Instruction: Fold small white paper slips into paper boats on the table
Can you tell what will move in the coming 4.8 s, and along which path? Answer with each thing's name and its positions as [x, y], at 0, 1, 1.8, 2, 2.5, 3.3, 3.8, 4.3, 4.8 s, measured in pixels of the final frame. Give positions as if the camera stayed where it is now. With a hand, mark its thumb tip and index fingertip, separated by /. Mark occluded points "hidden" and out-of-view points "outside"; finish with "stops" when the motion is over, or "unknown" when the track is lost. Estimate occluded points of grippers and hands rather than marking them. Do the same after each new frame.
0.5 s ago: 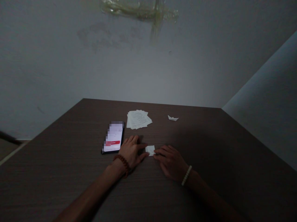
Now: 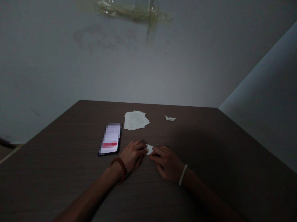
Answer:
left hand: [144, 154]/[148, 155] [143, 159]/[150, 155] [146, 160]/[150, 156] [146, 160]/[150, 157] [148, 158]/[150, 157] [147, 151]/[146, 148] [144, 152]/[144, 152] [148, 153]/[148, 153] [143, 153]/[148, 155]
right hand: [158, 164]/[149, 159] [156, 163]/[149, 157] [157, 153]/[155, 151] [156, 154]/[150, 149] [155, 151]/[151, 143] [153, 151]/[152, 146] [153, 151]/[154, 150] [152, 152]/[152, 152] [153, 153]/[152, 155]

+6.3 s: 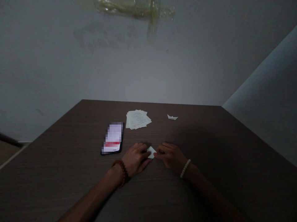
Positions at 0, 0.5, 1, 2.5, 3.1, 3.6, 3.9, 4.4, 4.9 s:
right hand: [159, 155]/[156, 158] [161, 156]/[155, 157] [164, 155]/[159, 157] [162, 157]/[156, 156] [160, 159]/[151, 155] [163, 157]/[156, 156] [162, 157]/[154, 155] [162, 161]/[151, 160] [159, 162]/[151, 160]

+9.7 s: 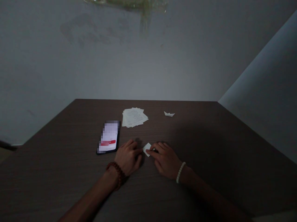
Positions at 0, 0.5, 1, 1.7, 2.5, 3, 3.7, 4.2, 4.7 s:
left hand: [140, 154]/[143, 155] [141, 156]/[142, 155] [148, 153]/[143, 152] [148, 153]/[145, 153] [143, 150]/[145, 153] [142, 151]/[142, 156] [145, 154]/[147, 156] [147, 153]/[148, 157] [146, 151]/[146, 154]
right hand: [156, 161]/[146, 153] [157, 156]/[151, 153] [153, 151]/[153, 149] [152, 153]/[152, 150] [154, 151]/[153, 153] stops

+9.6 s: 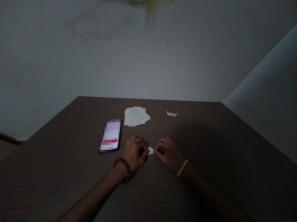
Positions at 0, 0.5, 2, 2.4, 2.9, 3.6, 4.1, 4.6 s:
right hand: [155, 151]/[156, 152] [154, 150]/[154, 150] [159, 156]/[152, 156] [162, 152]/[157, 153] [156, 153]/[153, 149] [153, 153]/[154, 151] [153, 153]/[152, 151] [154, 152]/[154, 153]

